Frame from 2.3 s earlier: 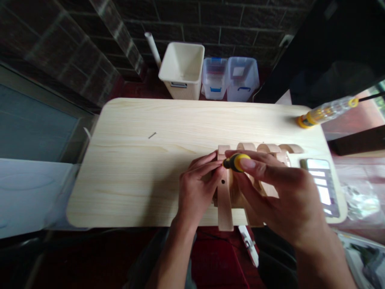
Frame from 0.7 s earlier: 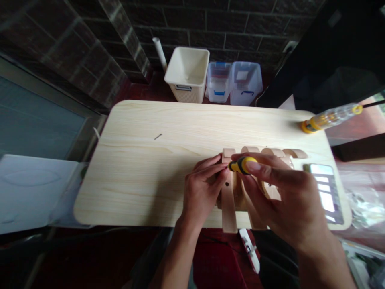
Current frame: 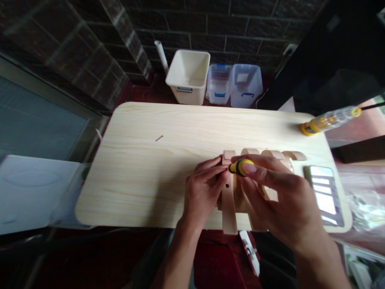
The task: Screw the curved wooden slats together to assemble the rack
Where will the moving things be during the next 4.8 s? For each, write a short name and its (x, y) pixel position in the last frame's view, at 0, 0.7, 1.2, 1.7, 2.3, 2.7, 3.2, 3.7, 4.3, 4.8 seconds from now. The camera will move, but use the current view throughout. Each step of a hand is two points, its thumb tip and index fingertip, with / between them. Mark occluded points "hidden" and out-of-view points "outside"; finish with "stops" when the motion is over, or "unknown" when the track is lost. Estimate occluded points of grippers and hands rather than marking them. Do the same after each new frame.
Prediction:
yellow and black screwdriver: (241, 168) (246, 169) (250, 170) (248, 171) (248, 172) (245, 172) (242, 171) (245, 171) (245, 172) (245, 175)
left hand: (227, 170)/(232, 167) (227, 171)/(231, 166) (231, 179)/(234, 167) (231, 185)/(232, 164) (235, 201)/(232, 164) stops
right hand: (243, 183)/(234, 165) (251, 186)/(248, 172) (254, 186)/(254, 172) (251, 185)/(254, 172) (252, 189)/(254, 174) (247, 188)/(248, 172) (247, 189)/(241, 174) (248, 188)/(246, 173) (248, 191)/(249, 174) (251, 190)/(249, 177)

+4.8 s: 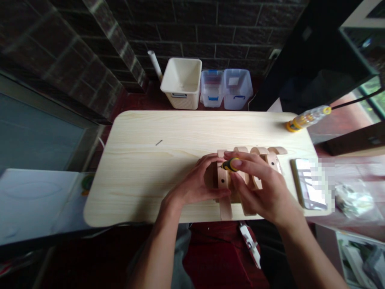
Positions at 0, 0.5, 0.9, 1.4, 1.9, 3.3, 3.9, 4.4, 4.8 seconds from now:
left hand: (228, 193)/(225, 160) (228, 193)/(224, 161) (228, 194)/(223, 160) (227, 193)/(224, 160) (228, 192)/(224, 160) (221, 170)/(222, 164) stops
right hand: (237, 179)/(231, 165) (240, 179)/(234, 166) (240, 176)/(235, 162) (242, 180)/(239, 168) (237, 180)/(235, 167) (236, 177)/(234, 160) (237, 176)/(233, 160) (237, 176)/(235, 160) (237, 179)/(232, 164)

